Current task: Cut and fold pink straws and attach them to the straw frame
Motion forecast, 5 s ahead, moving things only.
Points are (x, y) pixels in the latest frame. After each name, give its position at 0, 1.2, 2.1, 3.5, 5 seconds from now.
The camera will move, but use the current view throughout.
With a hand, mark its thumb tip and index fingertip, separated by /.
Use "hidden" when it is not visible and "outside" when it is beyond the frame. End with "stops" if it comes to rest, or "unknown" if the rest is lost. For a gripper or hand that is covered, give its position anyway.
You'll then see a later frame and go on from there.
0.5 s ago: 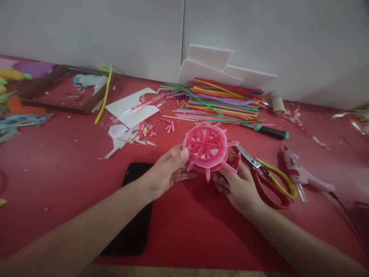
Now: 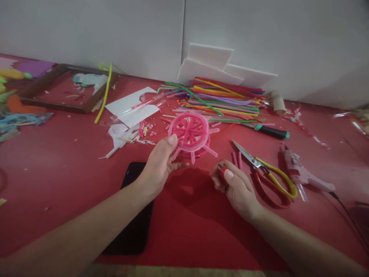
pink straw frame: (190, 135) (197, 141) (201, 148) (194, 141) (203, 154)
red lighter: (223, 171) (221, 172) (237, 159) (221, 175) (243, 158)
left hand: (175, 132)/(182, 140) (176, 139)/(187, 143) (191, 151)/(203, 150) (182, 136)/(188, 143) (185, 144)/(193, 157)
right hand: (223, 170)/(213, 179) (220, 171)/(216, 182) (217, 161)/(226, 170) (220, 177)/(215, 182) (227, 155)/(225, 155)

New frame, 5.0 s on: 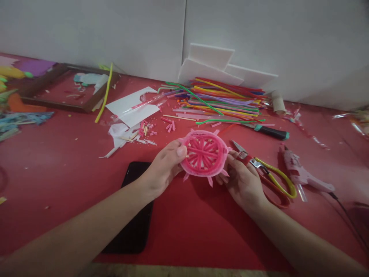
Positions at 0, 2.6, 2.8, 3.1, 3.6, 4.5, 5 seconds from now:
pink straw frame: (204, 154) (237, 176) (222, 167) (206, 159) (194, 147) stops
red lighter: (243, 158) hidden hidden (240, 155) (242, 156) (260, 142) (257, 146)
left hand: (185, 144)/(193, 157) (198, 173)/(201, 143) (190, 173)/(191, 133) (206, 186)/(195, 133) (196, 161)/(186, 131) (198, 161)/(182, 130) (196, 159)/(183, 129)

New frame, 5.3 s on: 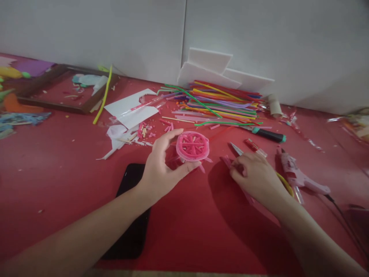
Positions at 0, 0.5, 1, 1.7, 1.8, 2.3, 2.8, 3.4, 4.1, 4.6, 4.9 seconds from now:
pink straw: (238, 171) (236, 173) (215, 195) (215, 192) (215, 192) (217, 193) (218, 194) (216, 201) (217, 202) (210, 198) (208, 196)
left hand: (196, 164)/(181, 132) (192, 160)/(186, 129) (192, 156)/(191, 131) (192, 159)/(188, 142) (192, 161)/(187, 142) (193, 163)/(188, 143) (195, 168)/(193, 139) (199, 164)/(193, 142) (198, 164)/(191, 143) (198, 164)/(191, 145) (199, 164)/(189, 136)
right hand: (234, 167)/(234, 169) (232, 164)/(235, 170) (207, 178)/(206, 186) (207, 176)/(208, 183) (207, 177)/(208, 183) (207, 178)/(210, 183) (207, 178)/(210, 184) (205, 180)/(206, 184) (205, 180)/(206, 185) (202, 187)/(203, 182) (200, 187)/(203, 184)

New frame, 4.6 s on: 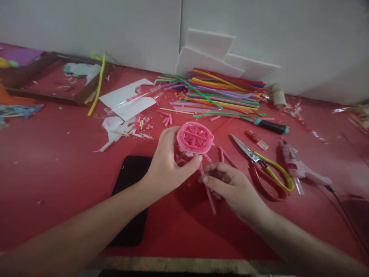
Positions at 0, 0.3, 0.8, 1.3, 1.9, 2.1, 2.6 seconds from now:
left hand: (196, 155)/(189, 136) (197, 156)/(187, 127) (196, 204)/(196, 198) (203, 182)/(202, 177) (211, 183)/(208, 183) (215, 185)/(211, 185) (210, 186)/(213, 187)
right hand: (200, 179)/(202, 174) (198, 179)/(202, 176) (198, 173)/(202, 176) (199, 172)/(202, 177) (200, 174)/(200, 176) stops

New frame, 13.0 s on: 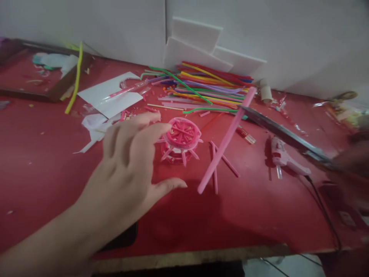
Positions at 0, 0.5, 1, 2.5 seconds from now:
pink straw frame: (181, 140) (175, 111) (166, 106) (166, 106)
pink straw: hidden (191, 161) (183, 161) (177, 159)
red and yellow scissors: hidden (251, 164) (238, 168) (225, 177)
left hand: (183, 181)/(173, 136) (175, 126)/(175, 98) (175, 146)/(178, 138) (182, 156)/(180, 160)

